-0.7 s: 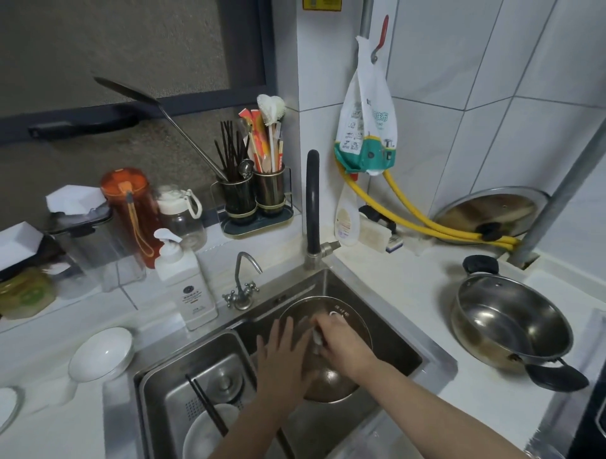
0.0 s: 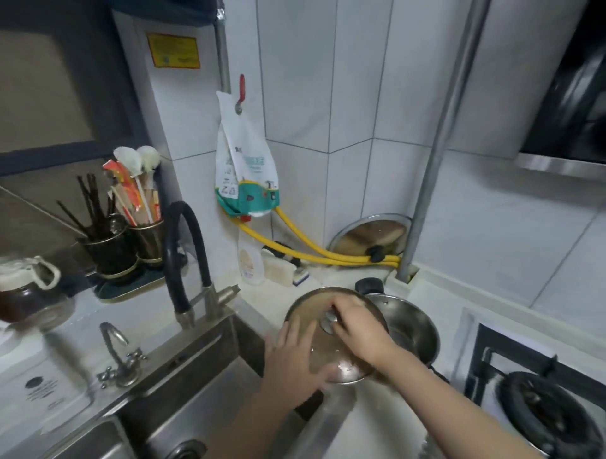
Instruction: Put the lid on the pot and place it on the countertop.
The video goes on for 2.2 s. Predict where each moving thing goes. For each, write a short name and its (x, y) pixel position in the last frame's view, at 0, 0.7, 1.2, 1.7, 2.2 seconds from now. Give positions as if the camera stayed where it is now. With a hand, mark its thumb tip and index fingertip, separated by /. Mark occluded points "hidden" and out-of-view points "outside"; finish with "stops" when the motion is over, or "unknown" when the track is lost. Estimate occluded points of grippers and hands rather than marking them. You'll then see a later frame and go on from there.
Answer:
round glass pot lid with metal knob: (335, 335) (398, 324) stops
left hand: (338, 359)/(315, 315) (386, 353)/(367, 317) (384, 356)/(365, 318) stops
right hand: (334, 319)/(332, 313) (399, 312)/(398, 310) (394, 313)/(392, 307) (394, 315)/(391, 309) (394, 313)/(387, 306)

